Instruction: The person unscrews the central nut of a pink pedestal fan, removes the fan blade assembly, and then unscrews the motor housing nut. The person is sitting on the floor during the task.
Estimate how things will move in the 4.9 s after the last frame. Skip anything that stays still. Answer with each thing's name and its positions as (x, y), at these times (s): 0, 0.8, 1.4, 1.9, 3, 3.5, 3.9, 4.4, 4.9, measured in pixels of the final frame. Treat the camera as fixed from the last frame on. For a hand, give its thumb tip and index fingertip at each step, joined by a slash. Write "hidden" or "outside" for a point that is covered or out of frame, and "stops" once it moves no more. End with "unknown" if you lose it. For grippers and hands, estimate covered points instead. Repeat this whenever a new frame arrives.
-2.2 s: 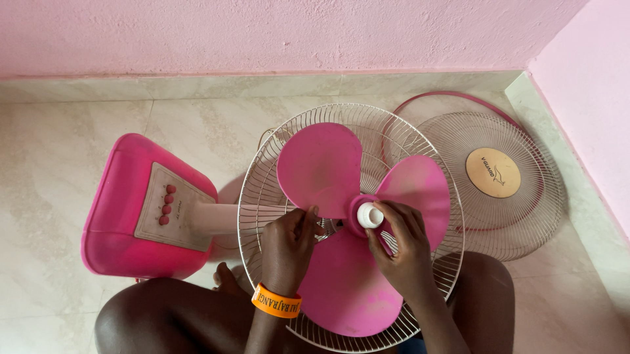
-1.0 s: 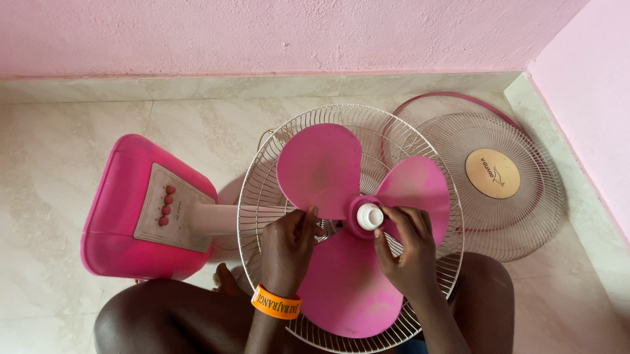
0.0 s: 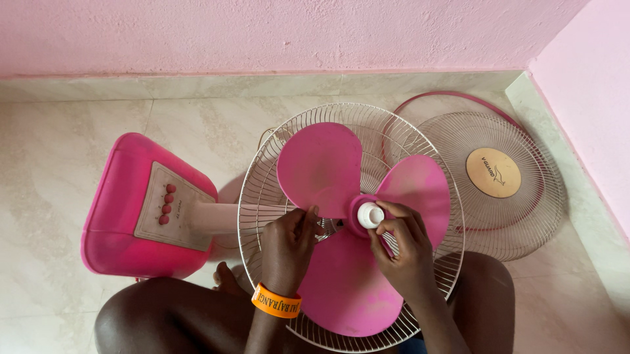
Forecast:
right hand: (369, 230)/(380, 228) (368, 230)/(378, 201) (382, 224)/(387, 212) (382, 225)/(386, 224) (364, 228)/(380, 204) (359, 225)/(371, 197) (375, 229)/(374, 198) (366, 227)/(377, 205) (376, 230)/(380, 201)

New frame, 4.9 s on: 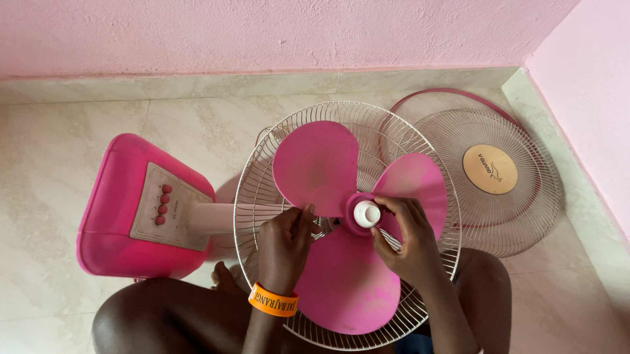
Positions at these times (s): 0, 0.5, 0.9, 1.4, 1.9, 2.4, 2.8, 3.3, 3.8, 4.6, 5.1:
right hand: (373, 228)/(377, 199) (366, 233)/(376, 203) (382, 226)/(385, 222) (368, 227)/(367, 198) (359, 224)/(372, 197) (381, 218)/(384, 211) (371, 229)/(368, 196) (361, 226)/(370, 197) (373, 225)/(378, 201) (371, 227)/(367, 199) (369, 227)/(375, 199)

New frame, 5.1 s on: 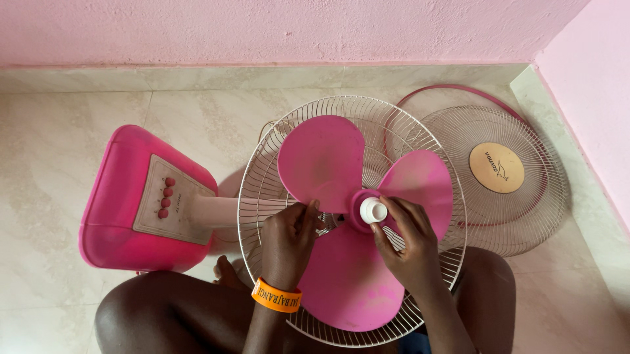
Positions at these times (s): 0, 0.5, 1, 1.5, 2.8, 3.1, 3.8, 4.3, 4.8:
white plastic blade nut: (373, 210) (372, 210) (372, 211) (372, 211) (399, 209) (413, 204) (487, 191) (510, 195) (508, 171)
right hand: (374, 225)/(381, 196) (395, 222)/(390, 207) (392, 223)/(392, 199) (376, 226)/(384, 199) (413, 217)/(405, 198) (430, 212)/(420, 200) (498, 199)/(495, 187) (516, 197)/(519, 191) (504, 177)/(516, 168)

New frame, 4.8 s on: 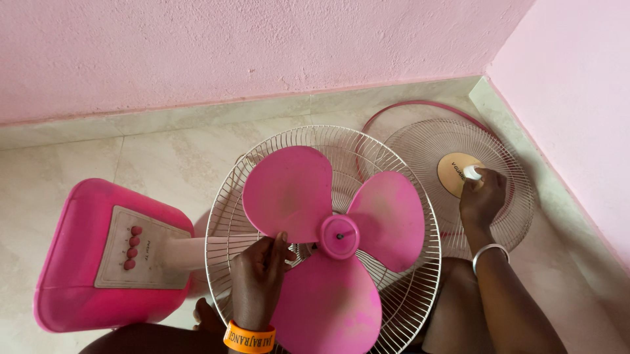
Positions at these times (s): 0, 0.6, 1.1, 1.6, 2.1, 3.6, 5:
left hand: (284, 233)/(289, 247) (283, 233)/(288, 250) (286, 233)/(289, 249) (285, 232)/(292, 248) (281, 233)/(298, 244) (328, 296)/(319, 279) (336, 238)/(326, 243)
right hand: (469, 180)/(478, 170) (466, 183)/(473, 173) (475, 182)/(484, 168) (416, 206)/(417, 194) (430, 213)/(430, 201) (390, 243)/(383, 238) (358, 227)/(358, 222)

